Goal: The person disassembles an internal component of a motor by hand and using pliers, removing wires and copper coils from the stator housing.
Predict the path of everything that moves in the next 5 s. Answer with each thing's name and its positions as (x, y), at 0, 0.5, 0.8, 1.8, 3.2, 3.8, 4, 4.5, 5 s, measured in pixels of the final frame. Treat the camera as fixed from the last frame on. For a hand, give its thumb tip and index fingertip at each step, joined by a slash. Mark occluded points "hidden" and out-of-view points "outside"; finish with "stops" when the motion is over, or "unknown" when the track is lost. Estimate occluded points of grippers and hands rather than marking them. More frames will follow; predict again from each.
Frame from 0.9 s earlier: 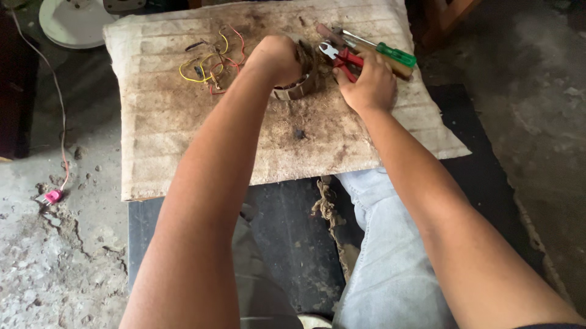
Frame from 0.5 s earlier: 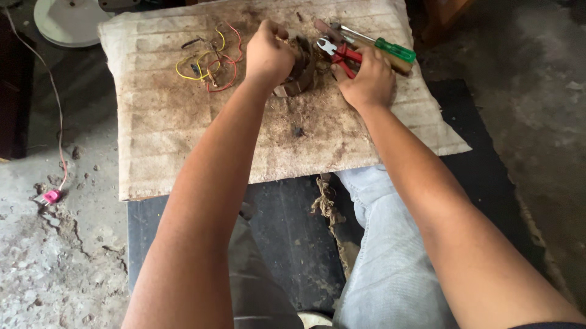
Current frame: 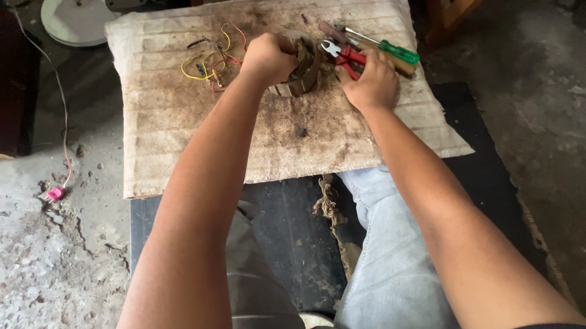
left hand: (293, 60)/(292, 53) (287, 56)/(281, 47) (293, 64)/(285, 68) (290, 39)/(288, 39) (291, 69)/(284, 58) (302, 69)/(290, 69) (300, 69)/(289, 61) (289, 72)/(289, 70) (294, 59)/(286, 63)

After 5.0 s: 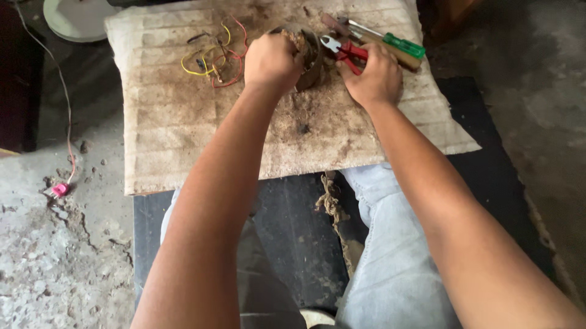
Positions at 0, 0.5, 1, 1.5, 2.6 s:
left hand: (298, 56)/(290, 61) (288, 45)/(283, 50) (287, 68)/(294, 50) (287, 68)/(291, 54) (318, 77)/(304, 23)

